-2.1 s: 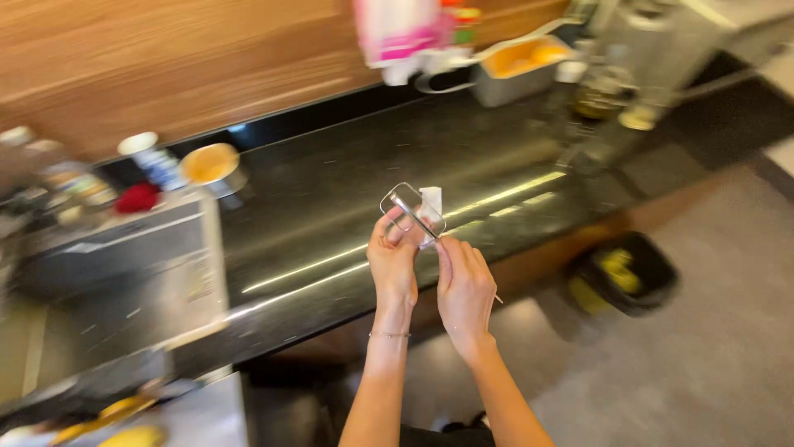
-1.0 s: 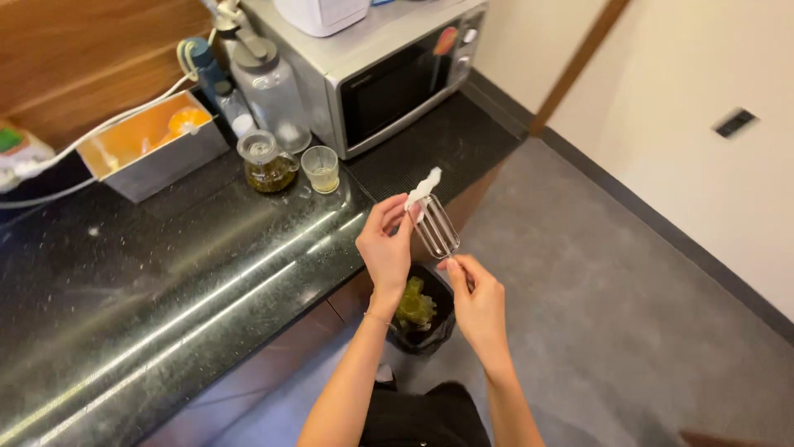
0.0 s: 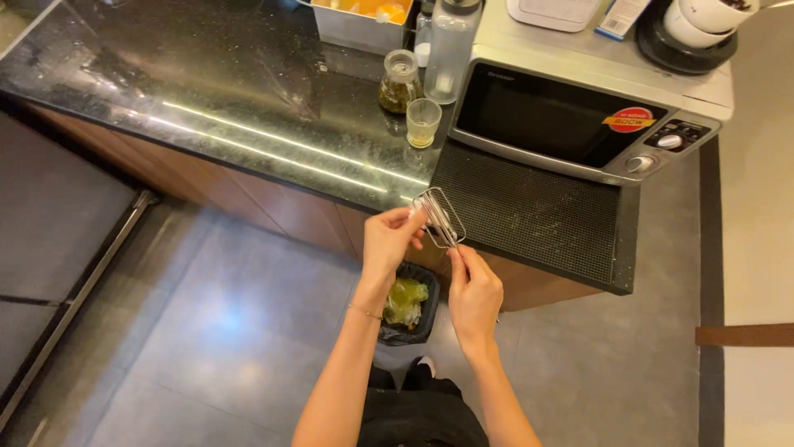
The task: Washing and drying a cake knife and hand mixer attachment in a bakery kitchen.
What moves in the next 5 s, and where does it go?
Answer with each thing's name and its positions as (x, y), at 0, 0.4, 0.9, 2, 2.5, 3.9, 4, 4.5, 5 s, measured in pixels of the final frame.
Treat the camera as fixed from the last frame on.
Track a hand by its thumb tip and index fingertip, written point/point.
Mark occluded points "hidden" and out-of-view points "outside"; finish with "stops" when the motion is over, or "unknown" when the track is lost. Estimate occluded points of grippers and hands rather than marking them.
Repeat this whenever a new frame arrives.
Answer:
steel mixer beater: (443, 223) (428, 232) (392, 211) (394, 184) (375, 187) (430, 197) (437, 204) (416, 245) (465, 265)
white paper tissue: (419, 210) (418, 234) (378, 178) (379, 162) (366, 166) (439, 219) (423, 225) (423, 264) (414, 306)
left hand: (429, 211)/(429, 219) (410, 238)/(418, 235) (377, 188)/(374, 174) (370, 163)/(375, 165) (371, 167)/(360, 194) (437, 224)/(436, 219) (426, 236)/(425, 232) (421, 260)/(425, 256) (414, 309)/(405, 305)
right hand: (455, 251)/(457, 246) (447, 262)/(443, 256) (410, 241)/(412, 235) (403, 211)/(406, 217) (382, 206)/(385, 210) (452, 223)/(451, 223) (448, 229)/(450, 231) (433, 272)/(436, 275) (471, 295)/(468, 295)

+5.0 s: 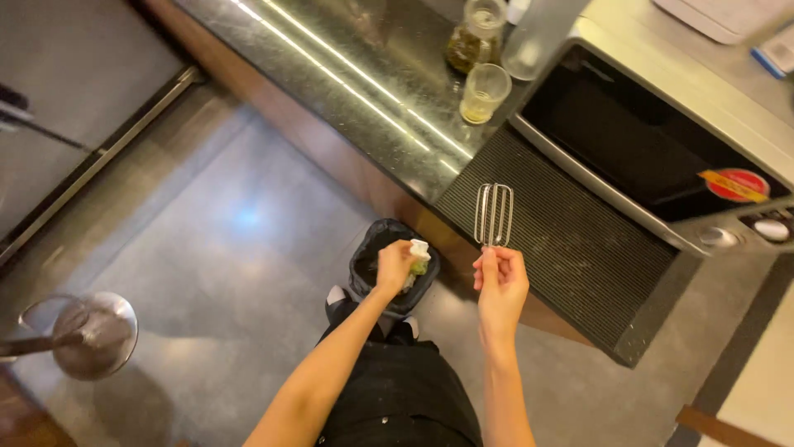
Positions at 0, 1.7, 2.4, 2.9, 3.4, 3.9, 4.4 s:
steel mixer beater: (494, 221) outside outside outside outside outside outside
left hand: (418, 254)/(410, 246) outside outside unknown
right hand: (488, 252)/(485, 251) outside outside outside outside outside outside

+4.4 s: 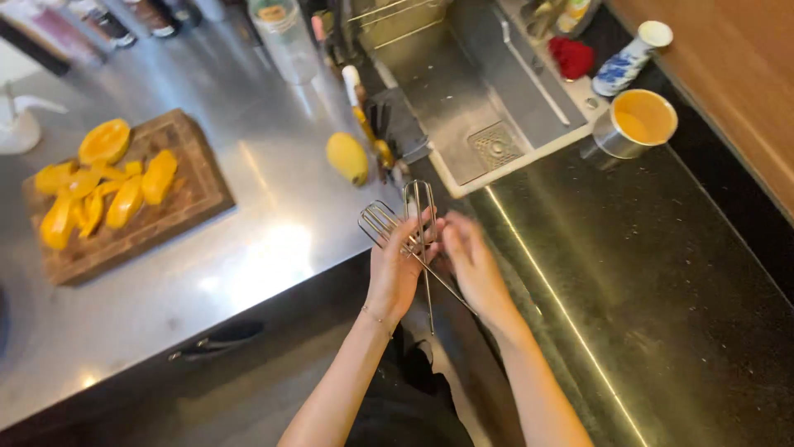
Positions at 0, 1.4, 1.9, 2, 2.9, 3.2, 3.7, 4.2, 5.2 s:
steel mixer beater: (395, 236) (167, 378) (123, 363) (122, 361) (239, 354) (235, 328) (284, 338) (349, 336) hidden
steel mixer beater: (422, 223) (170, 364) (122, 353) (121, 350) (242, 342) (243, 320) (296, 331) (362, 338) hidden
left-hinged steel fridge door: (105, 412) outside outside outside outside (107, 423) (131, 369) (131, 369) hidden
right-hinged steel fridge door: (298, 325) (298, 325) (298, 325) (298, 325) (298, 325) (309, 305) (326, 273) (424, 314) (442, 314)
left hand: (412, 225)/(421, 221) outside outside outside outside (177, 388)/(155, 418) (258, 308)/(259, 301) outside (333, 252)/(334, 245)
right hand: (448, 231)/(447, 214) (192, 375)/(184, 360) (148, 356)/(132, 350) (145, 349)/(130, 344) (238, 361)/(241, 356) (236, 343)/(238, 341) (295, 363)/(300, 351) (350, 368)/(344, 367) (450, 302)/(459, 315)

